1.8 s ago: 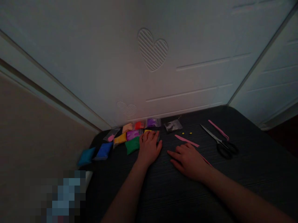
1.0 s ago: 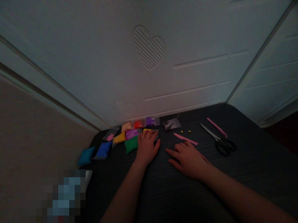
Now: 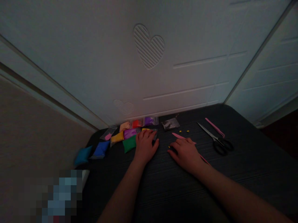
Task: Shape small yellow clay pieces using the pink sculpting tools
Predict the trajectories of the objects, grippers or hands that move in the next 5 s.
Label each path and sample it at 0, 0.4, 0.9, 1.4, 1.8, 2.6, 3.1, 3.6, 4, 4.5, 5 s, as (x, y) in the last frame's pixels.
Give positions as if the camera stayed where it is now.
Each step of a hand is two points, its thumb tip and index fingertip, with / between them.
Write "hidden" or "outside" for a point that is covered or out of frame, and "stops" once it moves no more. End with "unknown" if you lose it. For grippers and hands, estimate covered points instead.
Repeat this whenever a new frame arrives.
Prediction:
left hand: (158, 139)/(158, 132) (156, 139)/(156, 132) (151, 141)/(152, 135) (150, 142)/(151, 136) (150, 141)/(152, 135) (150, 141)/(151, 135) (148, 138)/(143, 130) (146, 139)/(142, 130) (148, 143)/(143, 130) (143, 145)/(143, 132) (126, 128)/(113, 120)

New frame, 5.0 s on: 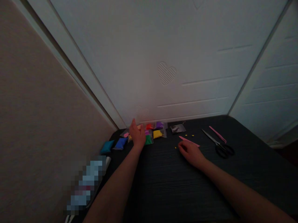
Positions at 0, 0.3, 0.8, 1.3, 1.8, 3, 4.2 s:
left hand: (143, 127)/(135, 120) (143, 131)/(134, 124) (144, 132)/(135, 124) (143, 132)/(135, 124) (143, 133)/(136, 126) (145, 134)/(142, 128) (145, 134)/(142, 128)
right hand: (181, 147)/(179, 149) (179, 148)/(176, 148) (178, 149)/(175, 146) (175, 149)/(177, 148) (177, 148)/(176, 149) (178, 151)/(175, 148) (177, 153)/(173, 150)

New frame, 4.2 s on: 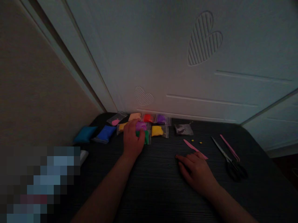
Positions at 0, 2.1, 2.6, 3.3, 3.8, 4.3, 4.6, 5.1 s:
small yellow clay piece: (176, 157) (265, 109) outside (247, 135) (210, 148) (204, 148) (208, 150) (211, 153)
right hand: (182, 165)/(176, 158) (292, 114)/(277, 107) outside unknown

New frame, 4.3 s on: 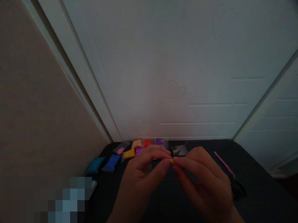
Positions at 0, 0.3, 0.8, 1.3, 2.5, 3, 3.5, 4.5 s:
small yellow clay piece: (171, 161) (173, 162) (173, 164) (173, 164) (176, 162) (176, 165) (176, 165) (169, 162)
left hand: (167, 161)/(170, 159) (166, 162)/(171, 161) (167, 164)/(171, 162) (167, 164)/(172, 162) (170, 167)/(175, 161) (172, 169)/(174, 163) (172, 169)/(176, 164) (165, 167)/(166, 163)
right hand: (179, 173)/(173, 161) (179, 172)/(173, 161) (177, 171)/(174, 162) (177, 173)/(173, 163) (181, 170)/(176, 163) (182, 173)/(177, 167) (182, 172)/(178, 166) (186, 182)/(173, 160)

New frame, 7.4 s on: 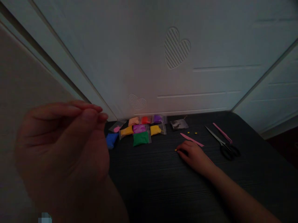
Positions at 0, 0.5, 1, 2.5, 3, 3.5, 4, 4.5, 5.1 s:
right hand: (180, 152)/(177, 151) (174, 160)/(173, 157) (175, 156)/(172, 158) (178, 159)/(172, 150) (178, 159)/(175, 152) (178, 158)/(174, 154) (178, 159)/(175, 156) (179, 158)/(176, 156) (186, 148)/(185, 147)

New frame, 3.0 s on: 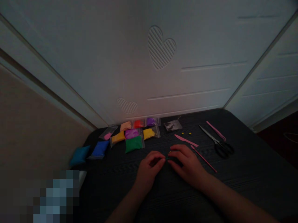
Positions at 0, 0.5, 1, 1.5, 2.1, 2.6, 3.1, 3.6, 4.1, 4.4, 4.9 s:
right hand: (173, 162)/(169, 156) (173, 162)/(169, 157) (173, 163)/(169, 160) (174, 162)/(170, 160) (180, 150)/(179, 149) (180, 151)/(182, 151) (179, 152)/(176, 149) (180, 149)/(181, 148) stops

